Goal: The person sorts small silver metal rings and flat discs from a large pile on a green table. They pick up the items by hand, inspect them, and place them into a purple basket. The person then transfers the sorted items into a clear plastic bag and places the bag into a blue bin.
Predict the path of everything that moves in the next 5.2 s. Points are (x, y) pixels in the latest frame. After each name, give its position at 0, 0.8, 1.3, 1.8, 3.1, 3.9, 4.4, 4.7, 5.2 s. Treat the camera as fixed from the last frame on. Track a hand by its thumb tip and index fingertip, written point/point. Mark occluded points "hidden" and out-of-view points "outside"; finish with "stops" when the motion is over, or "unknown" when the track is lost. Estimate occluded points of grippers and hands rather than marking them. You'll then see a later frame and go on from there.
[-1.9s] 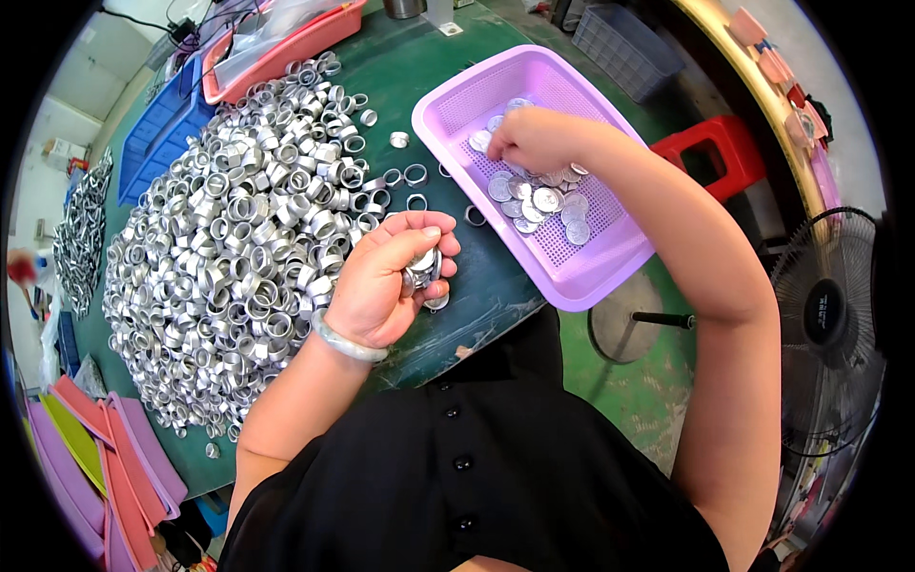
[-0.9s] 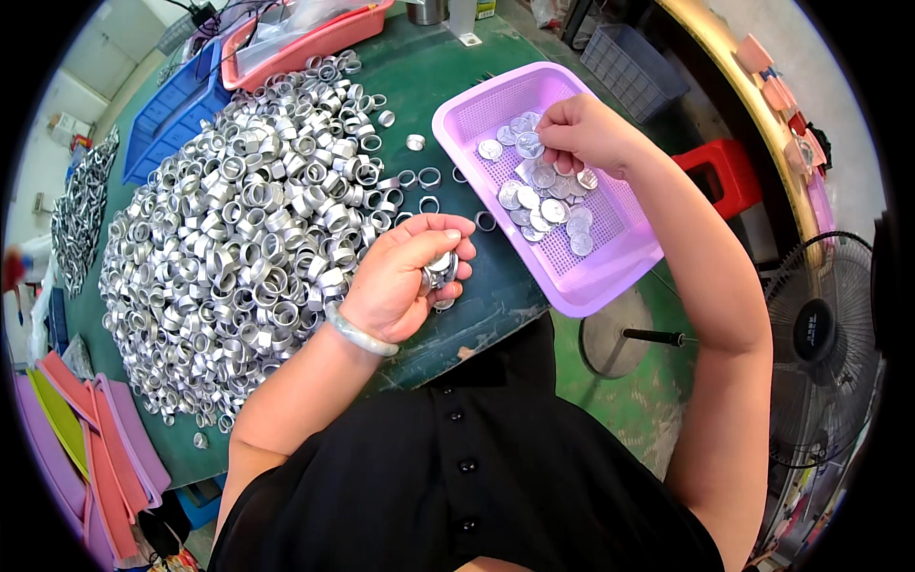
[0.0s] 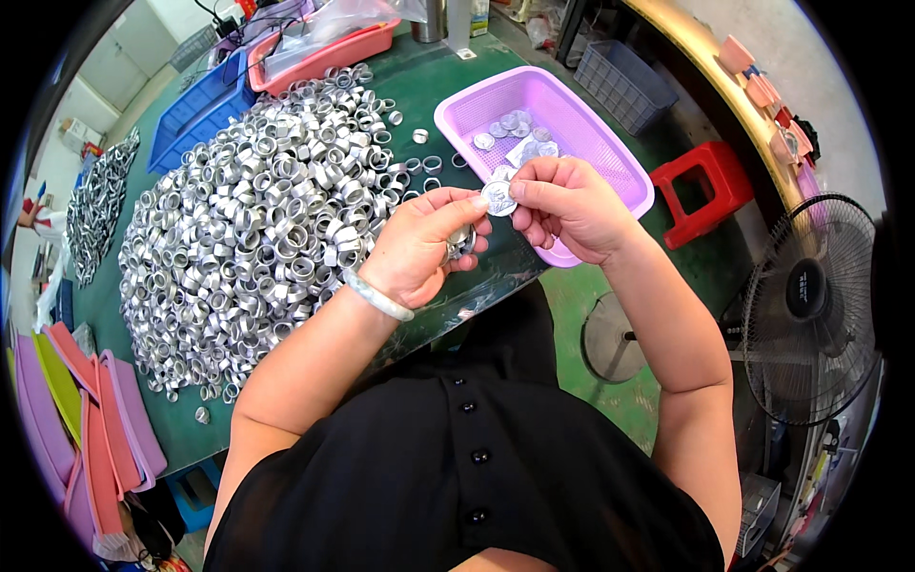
handful of silver discs: (460, 240) (438, 248) (437, 227) (439, 225) (482, 218) stops
silver embossed disc: (499, 197) (521, 117) stops
silver embossed disc: hidden (530, 163) (530, 163) (528, 166) (513, 179) stops
left hand: (478, 200)/(479, 205) (447, 213)/(460, 216) (443, 194)/(459, 197) (446, 194)/(460, 198) (498, 179)/(500, 184) (490, 178)/(493, 180) (486, 181)/(491, 181) (487, 181)/(492, 181) (490, 186)/(502, 187)
right hand: (518, 186)/(516, 199) (529, 118)/(531, 126) (545, 161)/(538, 152) (541, 176)/(529, 161) (532, 174)/(533, 180) (540, 172)/(531, 176) (538, 171)/(528, 177) (537, 177)/(523, 177) (530, 183)/(503, 164)

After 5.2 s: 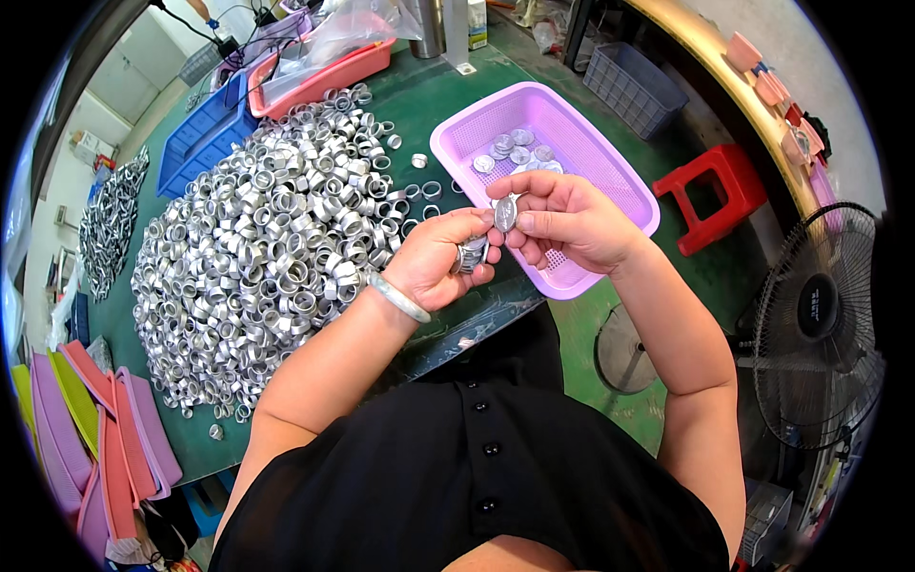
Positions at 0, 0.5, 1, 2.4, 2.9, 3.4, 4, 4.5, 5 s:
handful of silver discs: (472, 253) (474, 254) (475, 250) (444, 249) (441, 254) (447, 252) (460, 259) (467, 247) (468, 248)
silver embossed disc: (505, 214) (508, 215) (505, 207) (431, 226) (428, 230) (432, 229) hidden hidden hidden
left hand: (485, 218)/(498, 217) (486, 219)/(499, 219) (481, 212)/(490, 212) (447, 225)/(460, 210) (450, 229)/(458, 219) (452, 226)/(461, 221) (468, 220)/(482, 230) (478, 214)/(482, 216) (472, 215)/(486, 213)
right hand: (524, 217)/(497, 196) (527, 222)/(499, 199) (527, 215)/(502, 196) (533, 209)/(523, 197) (537, 215)/(525, 204) (517, 210)/(507, 197) (530, 205)/(528, 195) (513, 191)/(504, 193) (514, 198)/(507, 199)

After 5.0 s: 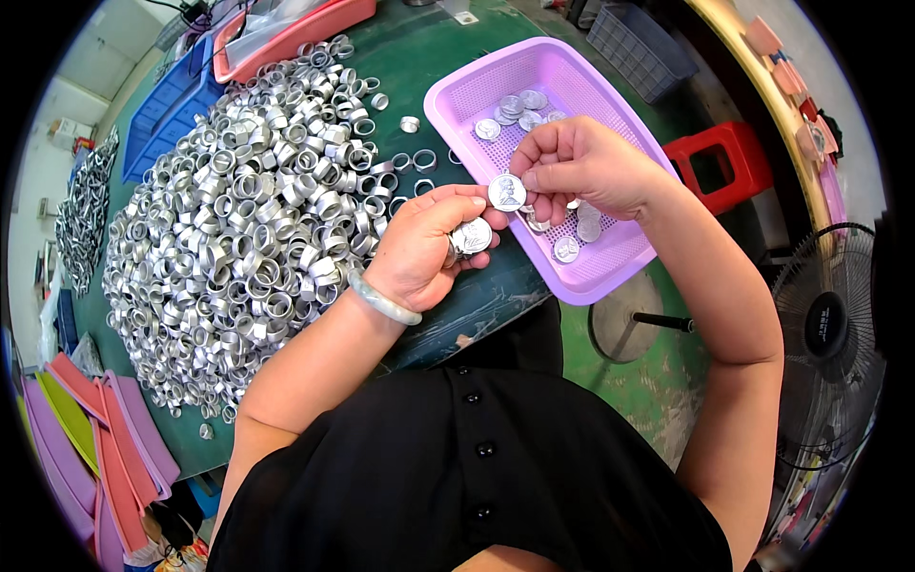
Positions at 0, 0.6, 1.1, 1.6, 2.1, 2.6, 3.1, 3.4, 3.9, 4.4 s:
handful of silver discs: (470, 237) (471, 235) (473, 237) (459, 234) (452, 240) (466, 248) (468, 249) (463, 250) (462, 247) (454, 245)
silver embossed disc: (506, 192) (504, 191) (506, 193) (478, 208) hidden hidden hidden hidden hidden hidden
silver embossed disc: (516, 177) (516, 177) (516, 177) (516, 177) (527, 180) (504, 170) (506, 198) (502, 199) (505, 195) (522, 131)
left hand: (476, 199)/(492, 195) (484, 204)/(492, 193) (485, 202)/(491, 194) (460, 186)/(470, 193) (456, 195)/(472, 179) (486, 194)/(496, 189) (493, 202)/(497, 200) (491, 202)/(497, 200) (484, 192)/(493, 196) (468, 195)/(488, 191)
right hand: (529, 182)/(520, 179) (527, 182)/(517, 180) (529, 185)/(522, 182) (531, 150)/(523, 142) (530, 179)/(523, 165) (531, 174)/(533, 164) (531, 187)/(528, 189) (528, 189)/(524, 196) (531, 183)/(527, 193) (537, 122)/(540, 134)

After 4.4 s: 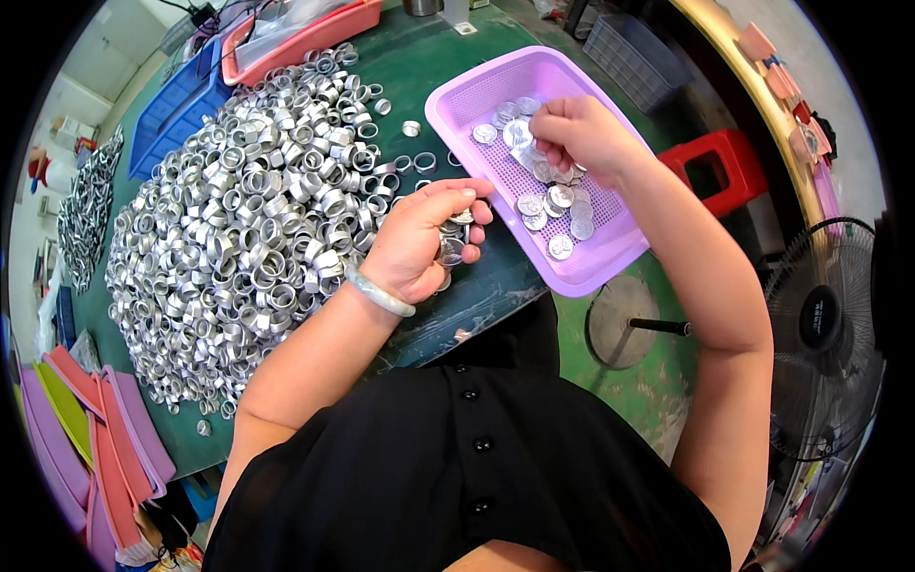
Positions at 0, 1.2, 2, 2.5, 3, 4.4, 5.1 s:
handful of silver discs: (453, 240) (468, 266) (464, 252) (466, 254) (466, 253) (458, 246) (468, 247)
silver embossed disc: (518, 134) (541, 109) stops
silver embossed disc: hidden (512, 221) (508, 202) (509, 198) (507, 196) hidden hidden
silver embossed disc: hidden hidden hidden hidden hidden (534, 206) (517, 179)
left hand: (467, 193)/(485, 189) (495, 219)/(502, 220) (484, 205)/(490, 204) (487, 212)/(494, 210) (489, 211)/(491, 212) (476, 203)/(487, 200) (493, 209)/(498, 208)
right hand: (532, 126)/(535, 137) (537, 210)/(513, 197) (533, 196)/(526, 205) (531, 190)/(528, 200) (532, 190)/(528, 200) (546, 208)/(542, 202) (524, 165)/(512, 166)

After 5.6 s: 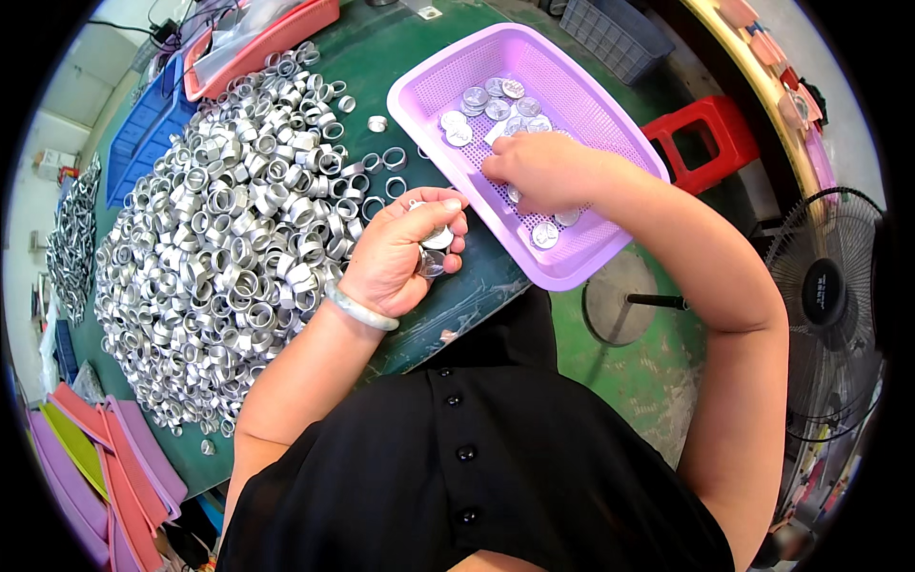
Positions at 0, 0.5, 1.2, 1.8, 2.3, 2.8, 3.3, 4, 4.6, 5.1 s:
handful of silver discs: (433, 247) (435, 250) (457, 246) (452, 250) (453, 250) (448, 242) (440, 246) (452, 258) (470, 257) (472, 265)
silver embossed disc: hidden (530, 194) (501, 207) (495, 209) (502, 209) (499, 180) (457, 126) stops
silver embossed disc: hidden hidden hidden hidden hidden (540, 212) (538, 206) (519, 197) (504, 206) (516, 221)
left hand: (451, 203)/(458, 202) (453, 205)/(460, 203) (480, 196)/(481, 195) (470, 194)/(478, 201) (469, 198)/(477, 204) (462, 193)/(478, 196) (452, 199)/(465, 201) (472, 208)/(483, 211) (493, 213)/(493, 210) (497, 219)/(501, 218)
right hand: (526, 196)/(508, 177) (530, 187)/(532, 181) (518, 170)/(500, 172) (509, 184)/(503, 185) (512, 171)/(501, 180) (503, 155)/(491, 155) (548, 198)/(527, 184) (545, 198)/(546, 187) (523, 206)/(497, 190) (525, 212)/(502, 209)

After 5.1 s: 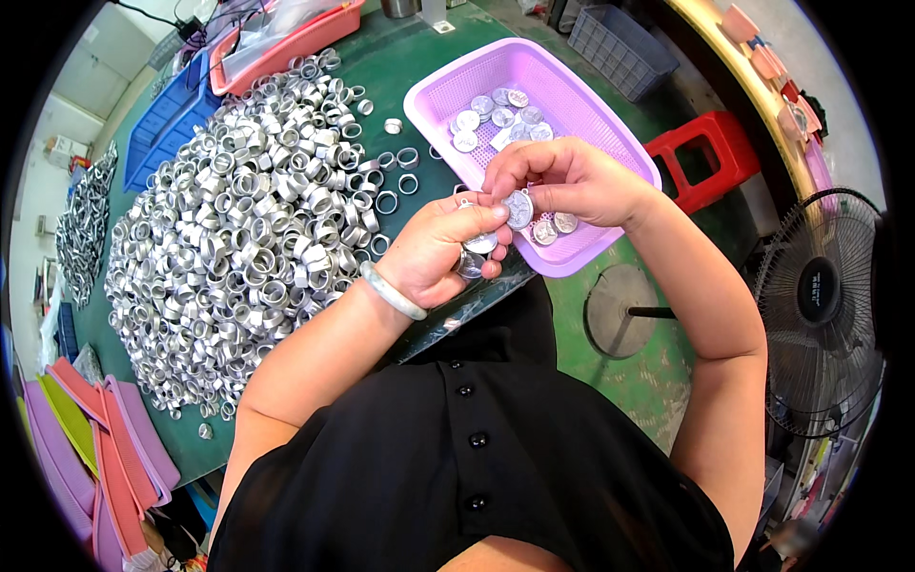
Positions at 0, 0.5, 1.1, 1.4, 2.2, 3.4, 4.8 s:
handful of silver discs: (476, 250) (463, 240) (446, 246) (448, 247) (472, 231) (459, 232) (441, 244)
silver embossed disc: (516, 210) (506, 183) hidden hidden hidden hidden hidden
silver embossed disc: (543, 233) (543, 233) (543, 233) (546, 231) (511, 185) (492, 189) hidden
left hand: (499, 209)/(503, 209) (480, 193)/(490, 198) (462, 203)/(474, 206) (465, 204)/(476, 207) (492, 187)/(492, 188) (473, 190)/(474, 190) (455, 203)/(465, 200)
right hand: (525, 203)/(504, 199) (523, 181)/(513, 175) (537, 203)/(517, 180) (554, 233)/(544, 219) (526, 175)/(517, 170) (553, 186)/(564, 177) (511, 123)/(512, 127)

